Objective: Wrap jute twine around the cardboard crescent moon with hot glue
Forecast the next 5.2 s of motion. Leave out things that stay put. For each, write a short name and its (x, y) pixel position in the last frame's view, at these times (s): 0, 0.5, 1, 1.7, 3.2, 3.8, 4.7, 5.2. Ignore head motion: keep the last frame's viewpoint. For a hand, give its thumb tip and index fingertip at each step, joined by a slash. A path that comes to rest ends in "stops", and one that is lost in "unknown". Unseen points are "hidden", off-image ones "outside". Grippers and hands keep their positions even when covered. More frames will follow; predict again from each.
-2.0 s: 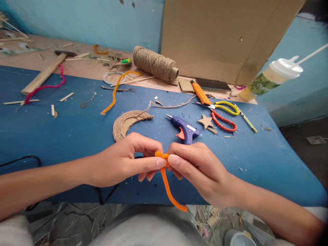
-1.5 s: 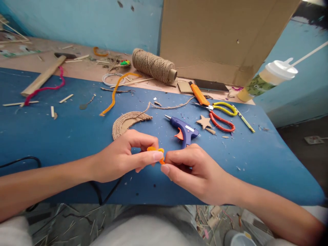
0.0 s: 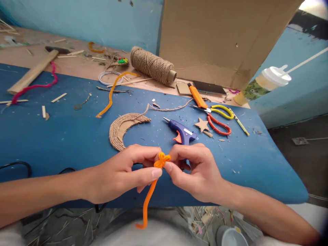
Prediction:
orange pipe cleaner flower: (162, 161) (156, 163) (156, 175) (157, 172) (158, 161) (160, 158) (160, 159) (161, 163)
left hand: (165, 172)/(158, 180) (159, 170)/(140, 184) (157, 177)/(138, 187) (155, 171)/(141, 185) (163, 168)/(152, 175) (164, 163)/(151, 177) (165, 163)/(156, 185) (163, 166)/(153, 173)
right hand: (163, 167)/(177, 178) (154, 167)/(163, 175) (158, 175)/(169, 181) (156, 167)/(163, 176) (165, 165)/(174, 174) (163, 165)/(169, 174) (160, 166)/(168, 170) (162, 169)/(172, 175)

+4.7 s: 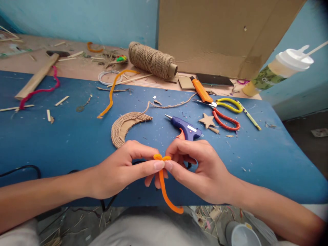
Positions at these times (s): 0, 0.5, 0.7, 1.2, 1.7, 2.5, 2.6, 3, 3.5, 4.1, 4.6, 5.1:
orange pipe cleaner flower: (162, 159) (163, 163) (160, 165) (141, 131) (134, 114) (95, 86) (103, 95) (107, 102) (112, 106) (112, 105) (128, 107) (125, 99)
red and yellow scissors: (222, 111) (222, 111) (222, 111) (222, 110) (277, 107) (153, 160) (143, 158) (137, 156) (138, 155) (140, 155) (228, 99) (223, 118)
left hand: (168, 164)/(159, 186) (166, 166)/(156, 174) (163, 168)/(149, 179) (146, 134)/(145, 142) (134, 115)/(136, 127) (98, 85)/(109, 99) (105, 93)/(113, 107) (113, 103)/(117, 120) (119, 104)/(122, 121) (115, 102)/(123, 119) (130, 101)/(126, 116) (125, 93)/(118, 99)
right hand: (163, 166)/(171, 171) (165, 170)/(176, 176) (158, 169)/(168, 174) (231, 116)/(229, 108) (253, 116)/(267, 118) (123, 194)/(158, 166) (113, 187)/(152, 164) (107, 175)/(147, 159) (110, 175)/(147, 161) (117, 171)/(147, 160) (205, 98)/(221, 109) (211, 119)/(228, 122)

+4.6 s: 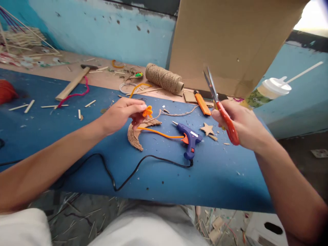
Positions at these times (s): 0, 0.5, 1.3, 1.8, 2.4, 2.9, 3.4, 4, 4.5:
orange pipe cleaner flower: (148, 111) (140, 106) stops
orange pipe cleaner length: (161, 134) (161, 134) (149, 110) (135, 110) (129, 110) stops
red and yellow scissors: (222, 111) (220, 127) (238, 132) stops
blue hot glue gun: (190, 135) (190, 135) (190, 135) (191, 135) (193, 131) (215, 114) (292, 98) (209, 115) (207, 125)
twine-wrapped cardboard crescent moon: (135, 132) (135, 132) (135, 132) (135, 132) (140, 133) (139, 133) (139, 133) (138, 135) (149, 136)
left hand: (150, 108)/(144, 118) (140, 101)/(133, 106) (127, 113)/(120, 114) (128, 121)/(112, 121) (147, 131)/(137, 125) (151, 182)/(146, 181) (168, 214)/(187, 202) (153, 128)/(142, 121) (159, 131)/(158, 124)
right hand: (206, 109)/(218, 119) (211, 128)/(225, 132) (204, 129)/(206, 128) (194, 148)/(183, 132) (191, 139)/(204, 142) (203, 131)/(207, 133) (240, 122)/(256, 109) (199, 125)/(199, 126) (196, 133)/(202, 136)

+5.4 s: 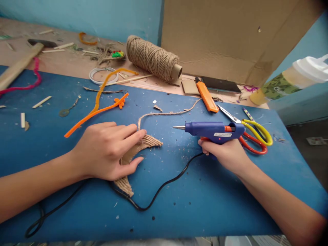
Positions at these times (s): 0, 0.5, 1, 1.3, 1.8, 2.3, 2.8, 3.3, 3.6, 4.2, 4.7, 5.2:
blue hot glue gun: (215, 131) (216, 131) (215, 133) (215, 134) (214, 138) (212, 139) (211, 140) (212, 139) (216, 133) (216, 132) (215, 131) (209, 130)
twine-wrapped cardboard crescent moon: (129, 152) (137, 149) (141, 147) stops
left hand: (140, 154)/(144, 135) (142, 151)/(148, 137) (143, 154)/(153, 136) (143, 153)/(153, 137) (143, 153)/(154, 136) (143, 153)/(153, 136) (143, 153)/(153, 133) stops
right hand: (199, 142)/(206, 146) (200, 144)/(206, 147) (199, 148)/(206, 153) (199, 150)/(204, 153) (199, 150)/(205, 152) (197, 149)/(206, 152) (198, 150)/(204, 151) (199, 149)/(204, 150) (200, 147)/(204, 150) (200, 146)/(205, 150) (198, 145)/(206, 148) (192, 141)/(198, 144)

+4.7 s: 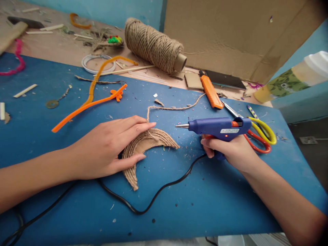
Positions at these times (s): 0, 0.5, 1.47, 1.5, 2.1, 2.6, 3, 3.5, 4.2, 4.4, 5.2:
blue hot glue gun: (220, 128) (214, 127) (218, 129) (219, 129) (216, 131) (213, 136) (212, 136) (211, 139) (210, 140) (205, 141) (202, 142)
right hand: (201, 143)/(210, 147) (195, 138)/(202, 142) (196, 141)/(204, 147) (196, 142)/(204, 147) (196, 144)/(204, 148) (202, 148)/(206, 149) (201, 148)/(206, 150) (200, 148)/(208, 151) (197, 148)/(206, 151) (195, 149)/(202, 152) (193, 152)/(205, 154)

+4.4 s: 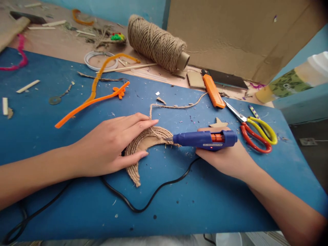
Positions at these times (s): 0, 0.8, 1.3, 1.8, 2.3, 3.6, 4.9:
right hand: (197, 148)/(204, 151) (194, 150)/(207, 153) (193, 149)/(208, 154) (196, 148)/(209, 154) stops

